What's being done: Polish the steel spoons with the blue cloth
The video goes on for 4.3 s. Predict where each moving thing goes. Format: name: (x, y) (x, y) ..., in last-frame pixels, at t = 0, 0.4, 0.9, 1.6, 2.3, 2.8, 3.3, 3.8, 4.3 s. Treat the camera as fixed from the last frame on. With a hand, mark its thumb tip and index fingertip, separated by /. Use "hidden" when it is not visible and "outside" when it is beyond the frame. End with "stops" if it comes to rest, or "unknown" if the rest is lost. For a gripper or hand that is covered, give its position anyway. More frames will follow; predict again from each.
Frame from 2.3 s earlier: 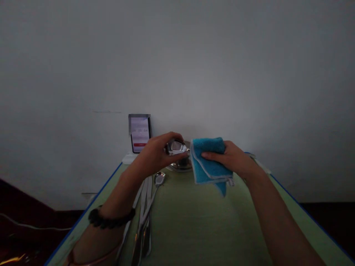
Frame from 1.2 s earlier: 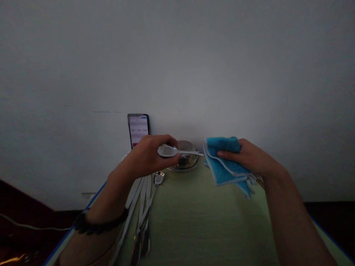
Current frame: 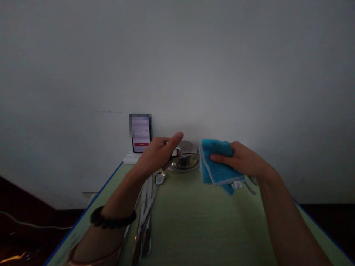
blue cloth: (219, 164) (221, 168) (215, 169) (213, 165) (222, 163) (219, 159) (221, 154) (223, 161) (214, 171)
left hand: (185, 138)/(174, 161) (183, 139)/(176, 157) (191, 141)/(194, 153) (202, 172)/(199, 163) (184, 159)/(186, 143) (183, 156)/(184, 144) (179, 145)/(184, 163) (181, 164)/(184, 145) (194, 174)/(198, 152)
right hand: (211, 159)/(215, 164) (213, 162)/(219, 169) (208, 162)/(211, 167) (206, 161)/(208, 164) (214, 160)/(213, 162) (212, 152)/(215, 164) (216, 147)/(216, 149) (216, 154)/(217, 157) (206, 163)/(216, 170)

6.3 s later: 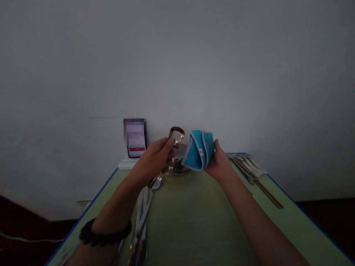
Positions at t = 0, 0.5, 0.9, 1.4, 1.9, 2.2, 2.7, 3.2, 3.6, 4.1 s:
blue cloth: (199, 150) (205, 159) (202, 156) (199, 154) (214, 144) (193, 159) (201, 145) (200, 189) (202, 184) (209, 175)
long steel spoon: (172, 145) (175, 146) (178, 148) (163, 141) (186, 155) (185, 154) (182, 151) (183, 161) (182, 165) (181, 169)
left hand: (177, 141)/(178, 150) (188, 148)/(185, 155) (190, 155)/(186, 158) (169, 149)/(169, 154) (184, 160)/(182, 174) (183, 162)/(181, 177) (185, 150)/(182, 163) (185, 163)/(175, 182) (184, 172)/(182, 180) (178, 174)/(172, 185)
right hand: (212, 141)/(198, 139) (204, 137)/(193, 147) unknown

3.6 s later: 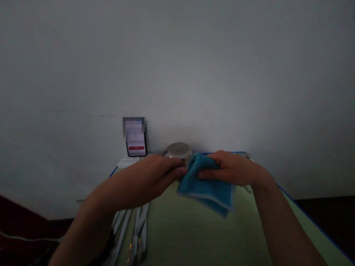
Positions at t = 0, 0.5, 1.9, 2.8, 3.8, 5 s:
blue cloth: (205, 185) (213, 175) (202, 181) (217, 137) (211, 167) (210, 167)
left hand: (187, 173)/(184, 180) (180, 174)/(174, 185) (189, 171)/(190, 180) (203, 158)/(198, 171) (184, 152)/(165, 174) (184, 153)/(166, 172)
right hand: (200, 179)/(197, 181) (209, 170)/(205, 168) (195, 177)/(196, 180) (216, 133)/(209, 137) (210, 161)/(205, 157) (205, 160)/(204, 160)

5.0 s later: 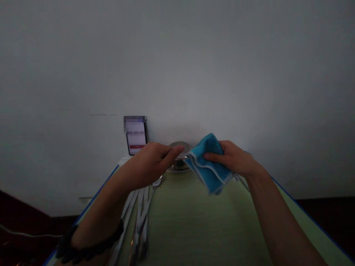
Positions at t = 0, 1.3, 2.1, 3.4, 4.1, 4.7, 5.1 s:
blue cloth: (210, 164) (209, 142) (208, 141) (211, 169) (200, 179) (213, 134) (196, 141)
long steel spoon: (183, 157) hidden hidden (183, 160) hidden hidden (210, 136)
left hand: (184, 150)/(166, 169) (197, 151)/(187, 170) (193, 149)/(182, 170) (186, 155)/(167, 173) (193, 164)/(180, 178) (197, 149)/(186, 168) (197, 156)/(197, 164)
right hand: (205, 157)/(203, 158) (214, 132)/(206, 135) (213, 132)/(205, 137) (203, 162)/(200, 159) (192, 176)/(193, 172) (221, 126)/(213, 127) (206, 134)/(198, 136)

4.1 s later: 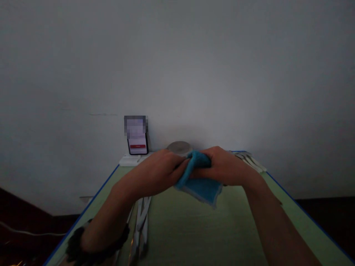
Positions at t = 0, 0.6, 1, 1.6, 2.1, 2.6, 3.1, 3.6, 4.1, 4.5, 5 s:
blue cloth: (200, 180) (212, 135) (196, 141) (207, 155) (209, 176) (203, 156) (210, 135) (215, 172) (214, 177) (226, 180) (209, 175)
long steel spoon: hidden hidden (209, 137) (183, 150) (180, 153) (179, 155) (186, 155) (181, 156) (183, 158) (186, 158) (174, 150)
left hand: (192, 165)/(180, 178) (196, 150)/(185, 169) (196, 157)/(197, 164) (180, 151)/(161, 170) (187, 157)/(169, 175) (178, 149)/(164, 167) (193, 161)/(193, 155) (177, 164)/(185, 153) (182, 164)/(187, 156) (186, 169)/(187, 158) (179, 158)/(177, 151)
right hand: (192, 176)/(192, 172) (221, 127)/(212, 128) (206, 134)/(197, 137) (207, 143)/(204, 145) (196, 168)/(199, 167) (200, 145)/(200, 142) (217, 126)/(212, 123) (216, 170)/(200, 153) (206, 156)/(195, 161) (211, 162)/(206, 162) (204, 149)/(205, 161)

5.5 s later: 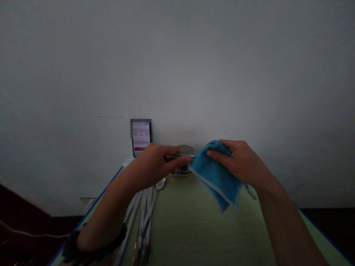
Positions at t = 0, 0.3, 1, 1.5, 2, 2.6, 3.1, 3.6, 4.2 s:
blue cloth: (216, 174) (218, 150) (204, 153) (197, 187) (211, 186) (221, 185) (222, 189) (208, 190) (212, 221)
long steel spoon: (184, 155) (195, 156) (213, 133) (181, 152) (182, 153) (184, 153) (183, 155) (184, 162) (175, 158)
left hand: (191, 161)/(182, 169) (187, 162)/(190, 179) (191, 174)/(192, 185) (182, 143)/(182, 146) (190, 146)/(193, 151) (162, 133)/(168, 140) (165, 133)/(170, 141) (180, 145)/(183, 154) (164, 141)/(165, 149)
right hand: (208, 151)/(209, 157) (223, 134)/(222, 143) (214, 137)/(205, 141) (188, 164)/(192, 174) (201, 164)/(208, 173) (209, 165)/(213, 173) (208, 169)/(214, 177) (196, 171)/(203, 179) (203, 197)/(210, 207)

